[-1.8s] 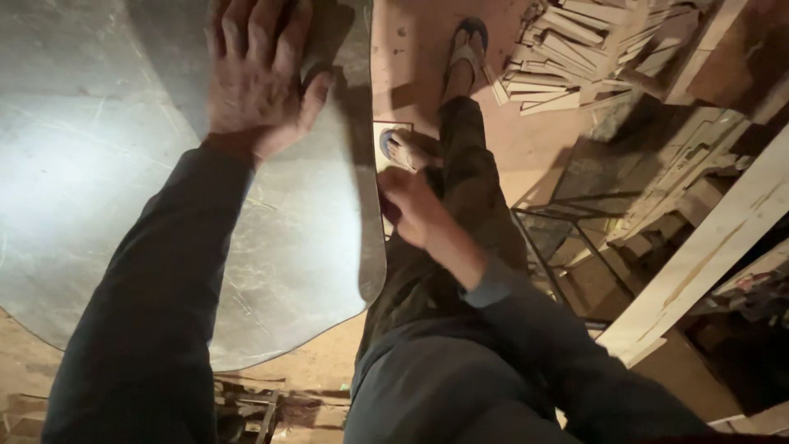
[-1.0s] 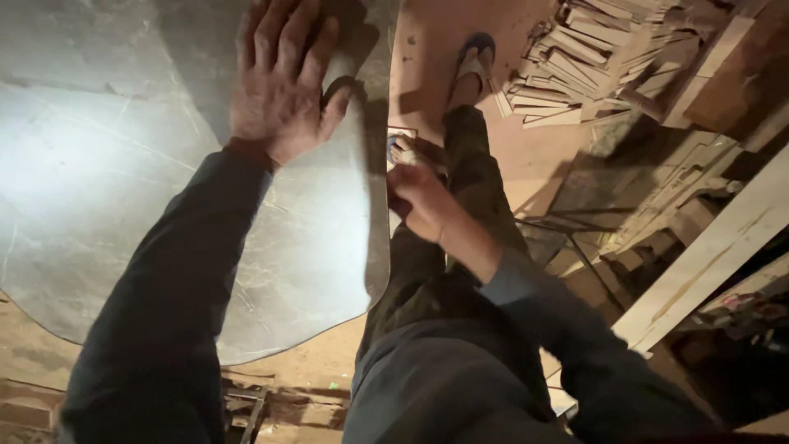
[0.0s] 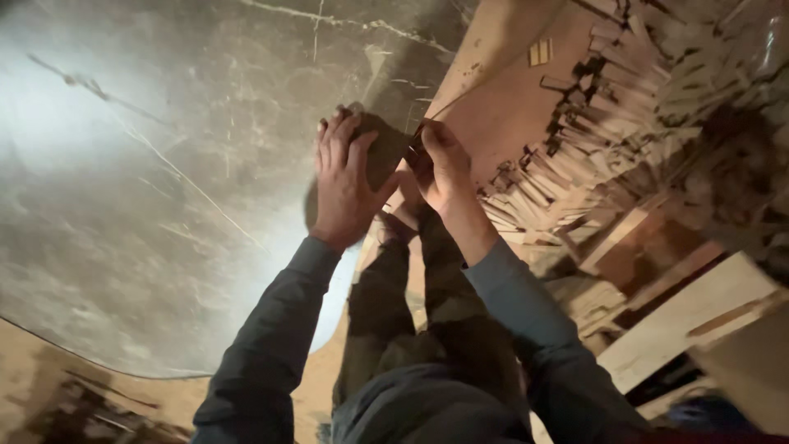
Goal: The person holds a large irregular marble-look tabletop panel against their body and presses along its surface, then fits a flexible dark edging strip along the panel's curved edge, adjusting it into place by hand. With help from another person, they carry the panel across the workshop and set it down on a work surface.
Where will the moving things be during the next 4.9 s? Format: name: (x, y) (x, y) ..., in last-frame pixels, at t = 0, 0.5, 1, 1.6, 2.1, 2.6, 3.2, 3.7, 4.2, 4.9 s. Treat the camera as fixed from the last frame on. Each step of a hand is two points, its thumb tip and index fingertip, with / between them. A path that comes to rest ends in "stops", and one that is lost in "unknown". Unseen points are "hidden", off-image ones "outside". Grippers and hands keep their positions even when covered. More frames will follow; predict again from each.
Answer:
grey marble-look tabletop panel: (185, 136) (215, 158) (236, 162) (242, 159) (246, 139) (235, 113) (170, 116) (179, 127) (177, 124) (193, 127)
flexible dark edging strip: (475, 84) (516, 62) (525, 54) (517, 42) (506, 36) (462, 76) (202, 89) (218, 96) (217, 97) (223, 100)
left hand: (401, 174)/(373, 131) (416, 152)/(388, 121) (420, 151)/(388, 120) (412, 139)/(389, 103) (434, 108)/(419, 55) (422, 109)/(419, 67) (401, 108)/(416, 66) (404, 118)/(420, 68) (407, 110)/(420, 68) (405, 108)/(418, 70)
right hand: (427, 130)/(423, 126) (432, 129)/(430, 122) (430, 128)/(435, 127) (427, 126)/(432, 130) (454, 105)/(437, 108) (429, 125)/(424, 115) (393, 165)/(393, 167) (419, 132)/(427, 104) (400, 168)/(397, 166) (465, 40)/(435, 34)

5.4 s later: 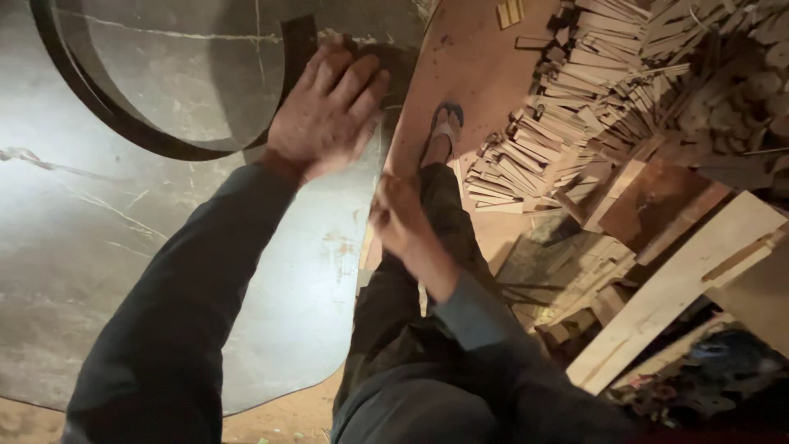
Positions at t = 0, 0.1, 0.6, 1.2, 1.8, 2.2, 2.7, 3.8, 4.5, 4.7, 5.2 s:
grey marble-look tabletop panel: (136, 179) (143, 187) (136, 174) (165, 165) (161, 164) (173, 174) (167, 196) (142, 218) (117, 227) (127, 206) (137, 192)
flexible dark edging strip: (166, 146) (172, 148) (170, 149) (191, 153) (201, 153) (196, 148) (211, 151) (242, 18) (275, 14) stops
left hand: (377, 115)/(382, 71) (379, 114)/(384, 70) (379, 117)/(386, 71) (376, 110)/(392, 65) (375, 117)/(392, 68) (376, 114)/(393, 64) (379, 114)/(392, 64) (394, 155)/(389, 113) (309, 350)/(308, 354) (295, 358)/(306, 347) (265, 381)/(272, 365)
right hand: (383, 172)/(384, 179) (398, 135)/(400, 142) (428, 19)/(430, 27) outside (439, 14)/(436, 17) outside/(429, 1) (435, 15)/(416, 28) (377, 222)/(382, 208) outside outside outside

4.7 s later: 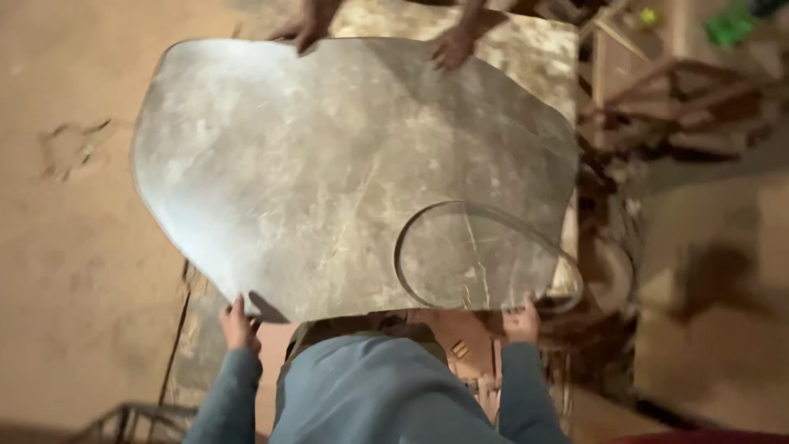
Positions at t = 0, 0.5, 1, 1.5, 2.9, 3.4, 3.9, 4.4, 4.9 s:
grey marble-look tabletop panel: (351, 173) (363, 180) (333, 187) (285, 163) (364, 166) (329, 210) (282, 233) (275, 285) (273, 270)
flexible dark edging strip: (481, 253) (481, 253) (481, 253) (481, 253) (481, 253) (481, 253) (285, 272) (291, 410) (294, 371)
left hand: (238, 289)/(234, 293) (221, 270)/(229, 271) (180, 258)/(186, 268) (125, 175)/(141, 183) unknown
right hand: (526, 294)/(521, 288) (528, 287)/(515, 287) (490, 345)/(475, 347) (406, 390)/(378, 379) (265, 364)/(263, 358) (257, 371)/(253, 366) (290, 378)/(306, 387) (348, 428)/(355, 426) (339, 415)/(346, 395)

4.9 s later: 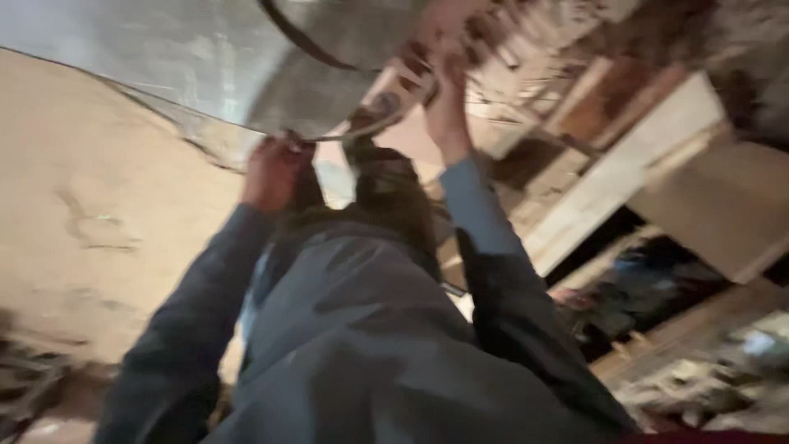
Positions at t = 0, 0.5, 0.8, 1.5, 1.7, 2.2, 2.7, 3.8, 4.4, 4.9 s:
grey marble-look tabletop panel: (210, 49) outside outside outside outside outside outside outside outside outside
flexible dark edging strip: (370, 92) (313, 35) (293, 34) outside outside outside outside outside outside outside
left hand: (291, 148)/(291, 146) (259, 159)/(265, 140) (246, 130)/(285, 115) (296, 126)/(330, 115) (292, 128)/(329, 118) (291, 130)/(333, 122) (299, 127)/(335, 120) (299, 126)/(321, 98) (361, 112)/(342, 78) (330, 129)/(335, 83)
right hand: (438, 47)/(424, 29) (306, 151)/(294, 139) (281, 140)/(275, 137) (282, 133)/(281, 118) (291, 140)/(291, 125) (325, 145)/(319, 125) (340, 129)/(331, 113) (350, 100)/(359, 79) (405, 85)/(405, 82) (452, 21)/(455, 13)

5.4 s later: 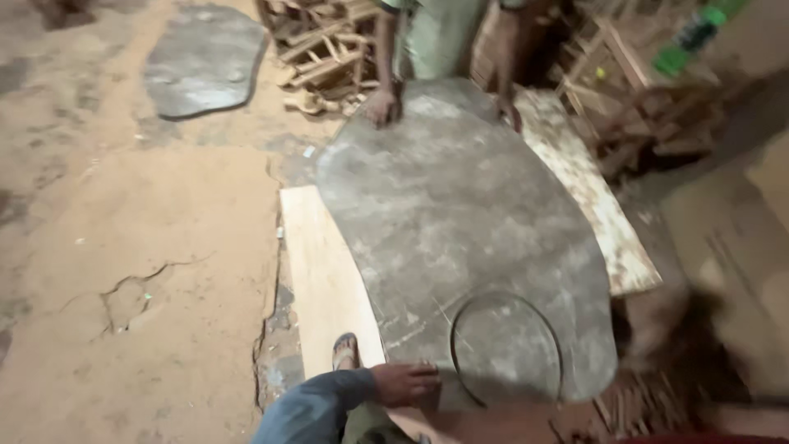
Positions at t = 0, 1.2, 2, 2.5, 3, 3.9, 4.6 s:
grey marble-look tabletop panel: (466, 234) (462, 231) (466, 232) (465, 239) (466, 241) (455, 236) (448, 256)
flexible dark edging strip: (505, 352) (505, 352) (505, 352) (505, 352) (505, 352) (505, 352) outside
left hand: (419, 410)/(437, 390) (422, 409)/(447, 383) (437, 409)/(448, 381) (417, 362)/(405, 358) (435, 385)/(432, 388) (435, 393)/(428, 389) (498, 321)/(508, 314)
right hand: (509, 403)/(521, 400) (543, 407)/(600, 378) (536, 393)/(561, 369) (503, 386)/(518, 357) (521, 407)/(526, 407) (574, 428)/(645, 430) outside/(426, 430)

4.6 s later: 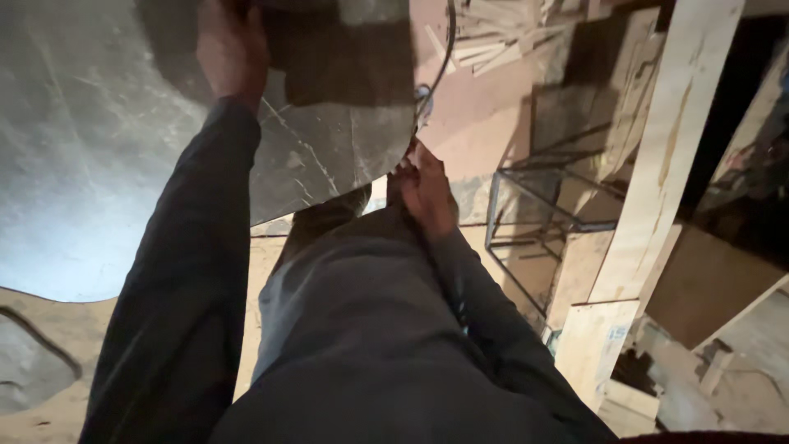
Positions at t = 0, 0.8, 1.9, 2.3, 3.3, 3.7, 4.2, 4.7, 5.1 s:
grey marble-look tabletop panel: (148, 99) (209, 109) (221, 119) (215, 119) (194, 115) (219, 89) (170, 85) (214, 71) (221, 81)
flexible dark edging strip: (441, 62) (424, 112) (416, 174) (423, 160) (421, 114) (306, 48) (297, 55) (233, 72) (237, 90)
left hand: (260, 6)/outside (347, 117)/(351, 81) (346, 117)/(346, 110) (344, 117)/(347, 109) (352, 113)/(354, 83) (354, 109)/(366, 71) (352, 122)/(362, 81) (341, 129)/(348, 96) (346, 134)/(355, 98)
right hand: (419, 147)/(406, 136) (409, 152)/(397, 147) (407, 191)/(385, 175) (412, 179)/(389, 164) (397, 191)/(387, 186) (428, 186)/(406, 174) (417, 134)/(395, 130) (406, 134)/(392, 137) (410, 129)/(398, 136)

